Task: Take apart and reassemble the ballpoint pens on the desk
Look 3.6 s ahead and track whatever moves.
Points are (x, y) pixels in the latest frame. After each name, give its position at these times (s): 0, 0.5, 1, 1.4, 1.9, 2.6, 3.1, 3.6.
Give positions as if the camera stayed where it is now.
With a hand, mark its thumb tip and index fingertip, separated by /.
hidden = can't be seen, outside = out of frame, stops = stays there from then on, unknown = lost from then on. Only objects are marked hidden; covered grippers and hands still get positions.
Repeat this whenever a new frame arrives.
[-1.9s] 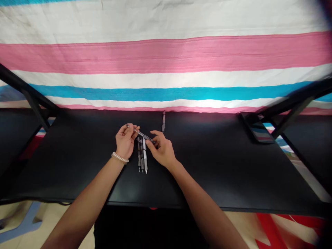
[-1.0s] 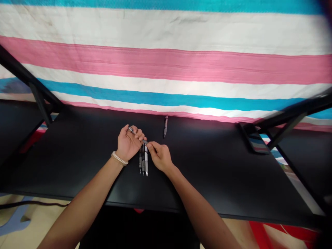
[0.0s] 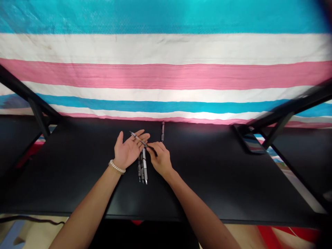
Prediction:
dark patterned ballpoint pen: (142, 142) (170, 132) (170, 132) (169, 132) (168, 132) (166, 131) stops
left hand: (123, 130)/(141, 132) (125, 133)/(136, 135) (126, 134)/(134, 137) (126, 134)/(132, 137) stops
right hand: (149, 147)/(145, 146) (171, 135)/(169, 135) (170, 135)/(170, 134) (169, 136)/(168, 134) (167, 135)/(167, 133) stops

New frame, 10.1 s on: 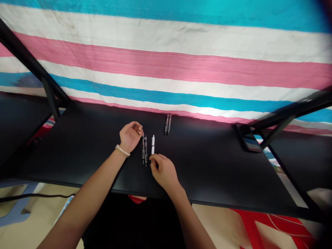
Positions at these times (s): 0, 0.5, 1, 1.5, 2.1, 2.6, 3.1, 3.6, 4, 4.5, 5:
white ballpoint pen: (153, 150) (153, 143) (146, 126) (145, 125) (145, 124) (144, 125) (145, 125) (139, 120) (140, 121) (146, 125) (145, 124)
left hand: (133, 122)/(137, 125) (142, 124)/(141, 121) (142, 119)/(143, 119) (142, 117)/(144, 118) (142, 117)/(141, 120) (140, 116)/(139, 120) (139, 116)/(139, 120) (131, 113)/(133, 116) (134, 113)/(135, 116) (141, 117)/(141, 119) (139, 116)/(139, 119)
right hand: (154, 161)/(150, 162) (157, 152)/(159, 152) (156, 128)/(152, 131) (153, 128)/(150, 136) (152, 130)/(149, 128) (151, 131)/(149, 128) (151, 131)/(149, 127) (158, 127)/(155, 126) (157, 128)/(153, 127) (152, 131)/(150, 130) (152, 130)/(152, 129)

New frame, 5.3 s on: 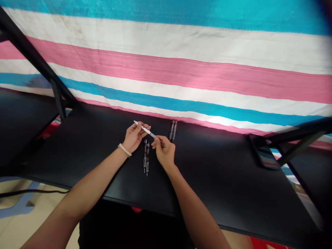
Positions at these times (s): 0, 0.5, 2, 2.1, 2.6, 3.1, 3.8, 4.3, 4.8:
white ballpoint pen: (147, 131) (147, 131) (132, 134) (132, 133) (134, 136) (139, 136) (184, 133) (180, 131) (179, 131)
left hand: (142, 122)/(143, 124) (143, 122)/(143, 125) (120, 118)/(124, 130) (116, 119)/(124, 130) (119, 119)/(126, 131) (126, 118)/(132, 130) (139, 124)/(145, 122) (141, 126)/(143, 128) (143, 127)/(143, 130)
right hand: (155, 138)/(155, 135) (156, 137)/(154, 141) (160, 136)/(155, 145) (159, 136)/(155, 145) (156, 138)/(154, 146) (148, 144)/(148, 143) (183, 137)/(183, 133) (180, 137)/(180, 134) (178, 137)/(178, 134)

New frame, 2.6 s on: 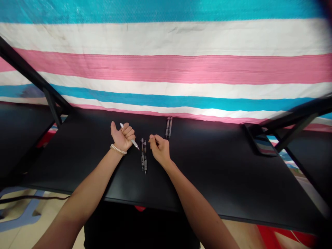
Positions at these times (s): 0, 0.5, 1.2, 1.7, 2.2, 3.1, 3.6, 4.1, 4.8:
white ballpoint pen: (130, 136) (134, 136) (179, 128) (175, 127) stops
left hand: (113, 121)/(121, 132) (120, 119)/(127, 130) (133, 124)/(139, 121) (136, 125)/(138, 127) (137, 126)/(138, 129) stops
right hand: (151, 135)/(150, 144) (144, 143)/(144, 142) (178, 133)/(179, 129) (176, 133)/(176, 130) (174, 133)/(174, 130) (173, 132)/(173, 130) (170, 141)/(173, 130) stops

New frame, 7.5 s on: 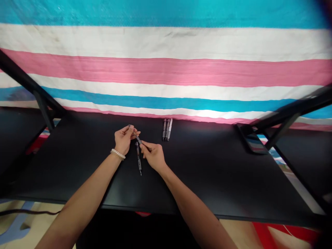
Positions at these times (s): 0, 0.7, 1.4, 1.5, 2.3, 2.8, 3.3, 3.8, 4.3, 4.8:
dark patterned ballpoint pen: (139, 140) (140, 135) (137, 132) (137, 132) (140, 133) (140, 135) (136, 137) (128, 138) stops
left hand: (135, 125)/(135, 128) (134, 125)/(133, 126) (121, 120)/(121, 124) (123, 120)/(124, 124) (132, 123)/(132, 125) (134, 124)/(133, 125) (127, 122)/(131, 130) (118, 124)/(117, 134) (112, 125)/(117, 134) (114, 124)/(117, 134)
right hand: (140, 144)/(138, 148) (145, 142)/(144, 135) (149, 138)/(147, 138) (149, 139)/(146, 138) (146, 139)/(145, 140) (147, 139)/(144, 144) (142, 143)/(140, 144) (158, 136)/(153, 142) (162, 136)/(156, 141) (159, 137)/(155, 143)

